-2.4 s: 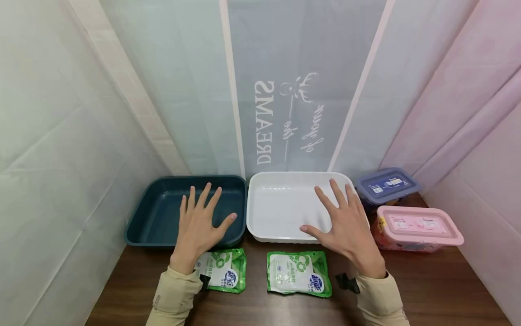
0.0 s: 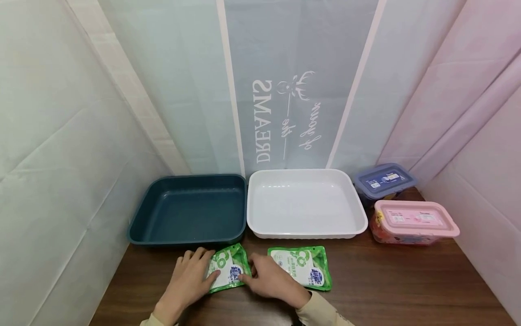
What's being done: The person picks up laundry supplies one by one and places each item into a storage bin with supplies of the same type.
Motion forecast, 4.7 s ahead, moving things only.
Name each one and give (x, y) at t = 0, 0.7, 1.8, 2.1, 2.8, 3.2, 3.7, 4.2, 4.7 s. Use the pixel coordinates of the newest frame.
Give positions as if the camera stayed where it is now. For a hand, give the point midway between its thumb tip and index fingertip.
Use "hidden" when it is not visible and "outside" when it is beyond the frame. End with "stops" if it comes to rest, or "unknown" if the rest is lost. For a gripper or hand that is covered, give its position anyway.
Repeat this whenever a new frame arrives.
green and white detergent pouch: (222, 271) (220, 285) (223, 278) (225, 269) (226, 245) (225, 232) (217, 214) (214, 204) (212, 200)
left hand: (219, 267) (221, 275) (223, 269) (221, 260) (219, 242) (214, 236) (204, 220) (201, 209) (202, 205)
right hand: (244, 278) (248, 284) (245, 270) (241, 261) (235, 250) (236, 238) (231, 222) (226, 210) (224, 205)

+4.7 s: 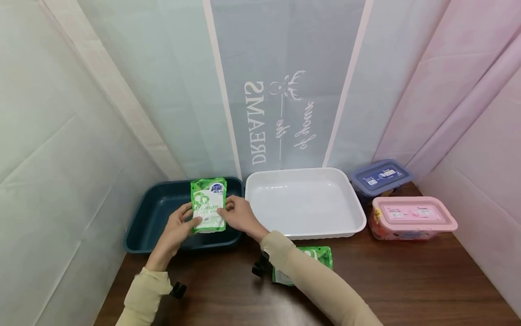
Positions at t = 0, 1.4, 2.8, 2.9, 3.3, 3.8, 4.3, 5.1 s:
green and white detergent pouch: (208, 205) (211, 211) (214, 216) stops
left hand: (198, 210) (203, 215) (204, 219) (203, 219) (204, 221) (204, 221) (208, 216) (244, 231)
right hand: (221, 209) (222, 211) (222, 220) (222, 221) (222, 224) (220, 227) (220, 222) (272, 252)

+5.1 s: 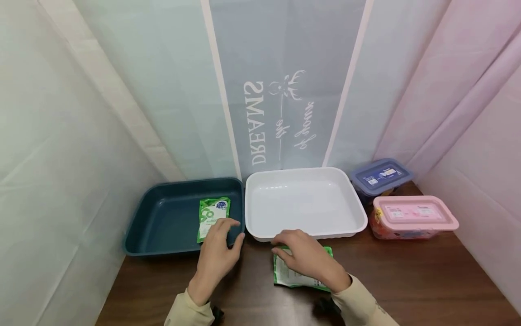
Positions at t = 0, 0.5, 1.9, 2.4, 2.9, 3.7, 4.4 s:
green and white detergent pouch: (303, 269) (301, 266) (285, 277) (284, 282) (283, 279) (264, 250) (253, 230)
left hand: (244, 233) (262, 251) (272, 277) (272, 275) (271, 271) (252, 246) (238, 230)
right hand: (274, 254) (289, 276) (293, 275) (291, 269) (293, 257) (285, 236) (261, 230)

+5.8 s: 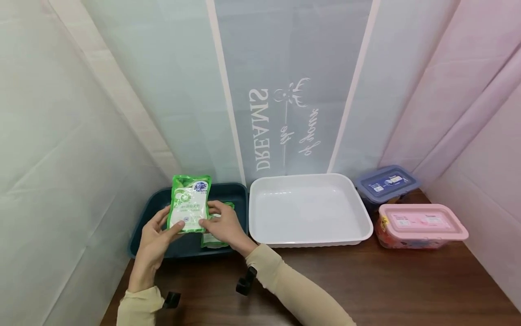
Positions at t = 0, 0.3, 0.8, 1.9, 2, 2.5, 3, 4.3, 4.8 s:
green and white detergent pouch: (189, 204) (183, 208) (181, 214) (185, 222) (186, 223) (184, 226) stops
left hand: (177, 213) (173, 218) (170, 225) (173, 231) (174, 232) (174, 234) (175, 237) (188, 221) (217, 218)
right hand: (203, 214) (197, 218) (192, 224) (194, 235) (194, 236) (195, 239) (194, 242) (229, 216) (298, 204)

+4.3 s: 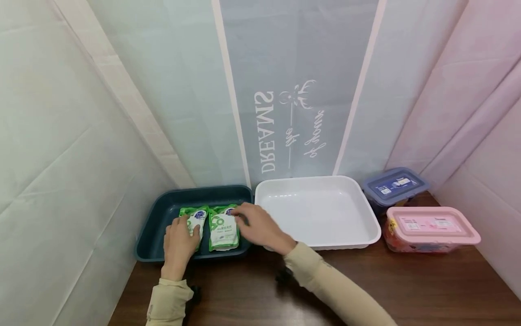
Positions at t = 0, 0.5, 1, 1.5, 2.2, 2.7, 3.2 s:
pink lidded laundry pod box: (431, 229) (431, 229) (431, 229) (431, 229) (434, 236) (436, 244) (437, 252)
left hand: (193, 223) (222, 220) (265, 225) (326, 241) (402, 250) (418, 259) (417, 265)
right hand: (234, 218) (303, 206) (388, 205) (434, 216) (440, 222) (442, 230) (444, 239)

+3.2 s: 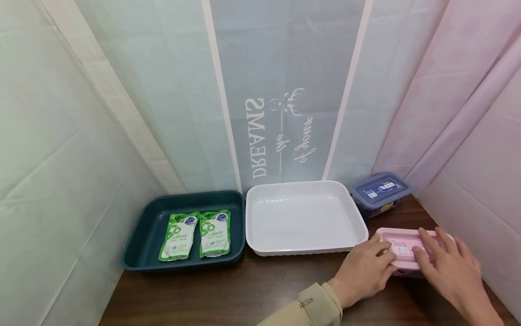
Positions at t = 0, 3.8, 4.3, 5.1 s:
pink lidded laundry pod box: (420, 252) (399, 249) (384, 237) (340, 212)
left hand: (402, 265) (363, 252) (349, 237) (308, 213)
right hand: (427, 239) (448, 239) (433, 226) (386, 203)

